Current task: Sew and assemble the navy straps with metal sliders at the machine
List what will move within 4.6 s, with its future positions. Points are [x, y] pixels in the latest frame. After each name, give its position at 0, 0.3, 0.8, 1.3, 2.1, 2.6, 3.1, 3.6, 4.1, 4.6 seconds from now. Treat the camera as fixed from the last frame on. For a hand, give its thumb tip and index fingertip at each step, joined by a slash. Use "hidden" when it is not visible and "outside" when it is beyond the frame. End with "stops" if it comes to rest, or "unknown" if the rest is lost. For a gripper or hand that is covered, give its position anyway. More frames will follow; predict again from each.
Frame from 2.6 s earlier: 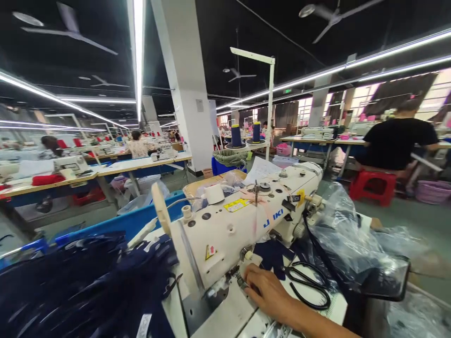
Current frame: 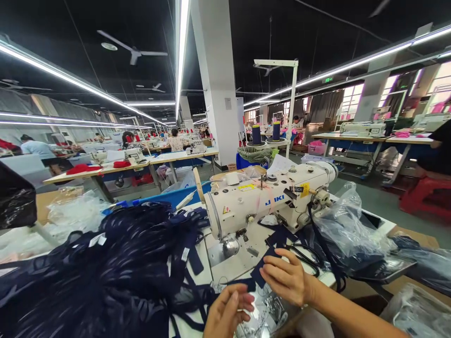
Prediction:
small navy fabric piece: [261, 272] [261, 273] [248, 260] [233, 256] [229, 255] stops
left hand: [236, 292]/[246, 293] [252, 288]/[253, 297] [219, 260]/[217, 267] [225, 273]/[235, 264] [219, 268]/[226, 257] [220, 271]/[225, 257] [219, 271]/[223, 253] [220, 269]/[222, 252] [219, 272]/[224, 254] [220, 278]/[226, 256]
right hand: [269, 278]/[263, 282] [267, 287]/[258, 291] [251, 255]/[243, 258] [236, 254]/[233, 254] [242, 257]/[232, 260] [245, 256]/[231, 259] stops

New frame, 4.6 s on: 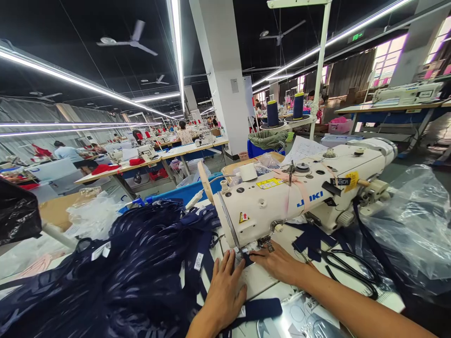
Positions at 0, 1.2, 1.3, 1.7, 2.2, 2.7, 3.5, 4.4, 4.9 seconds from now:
left hand: [240, 289]/[246, 262] [240, 291]/[248, 263] [241, 292]/[247, 263] [241, 289]/[247, 262] [241, 289]/[248, 263] [246, 289]/[251, 273] [246, 291]/[252, 277] stops

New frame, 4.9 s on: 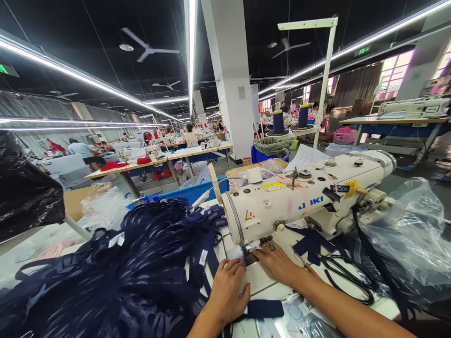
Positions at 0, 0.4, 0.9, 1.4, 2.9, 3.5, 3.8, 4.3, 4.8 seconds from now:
small navy fabric piece: [249, 257] [248, 256] [247, 255] [245, 256] hidden [216, 256] [229, 282] [227, 292] [228, 297]
small metal thread snips: hidden hidden hidden hidden hidden hidden [279, 256] [276, 249] [241, 258]
left hand: [245, 286]/[251, 276] [230, 255]/[236, 254] [236, 249]/[239, 239] [237, 248]/[238, 238] [211, 242]/[219, 234] [210, 260]/[213, 256] [219, 286]/[227, 279] [228, 283]/[220, 271] [228, 286]/[227, 276]
right hand: [262, 257]/[252, 253] [261, 258]/[249, 251] [260, 258]/[246, 249] [259, 259]/[248, 251] [255, 256]/[248, 249] [263, 253]/[255, 248] [285, 249]/[285, 251] [281, 259]/[278, 260] [242, 266]/[252, 273]

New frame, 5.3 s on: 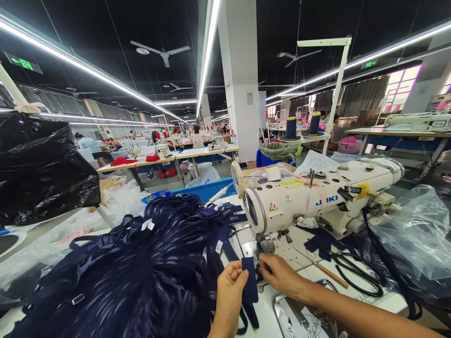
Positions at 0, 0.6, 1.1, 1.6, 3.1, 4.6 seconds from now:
small navy fabric piece: [249, 280] [245, 276] [245, 275] [250, 280] [238, 259] [257, 291]
small metal thread snips: [264, 265] [287, 259] [291, 249] stops
left hand: [250, 269]/[247, 268] [242, 266]/[238, 265] [242, 266]/[236, 265] [245, 266]/[241, 267] [229, 256]/[226, 261] [248, 267]/[247, 273]
right hand: [262, 269]/[267, 273] [283, 259]/[281, 259] [258, 265]/[254, 262] [249, 264]/[256, 268] [262, 262]/[258, 264] [260, 256]/[267, 263]

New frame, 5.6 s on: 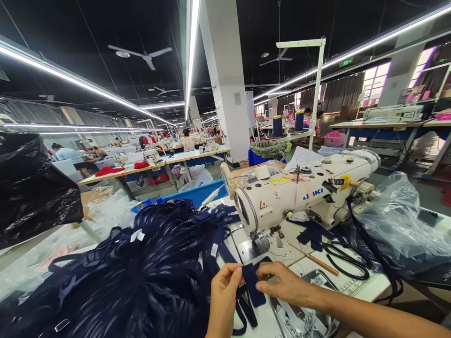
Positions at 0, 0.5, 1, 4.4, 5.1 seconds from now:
small navy fabric piece: [254, 284] [254, 282] [255, 283] [300, 240] [300, 240]

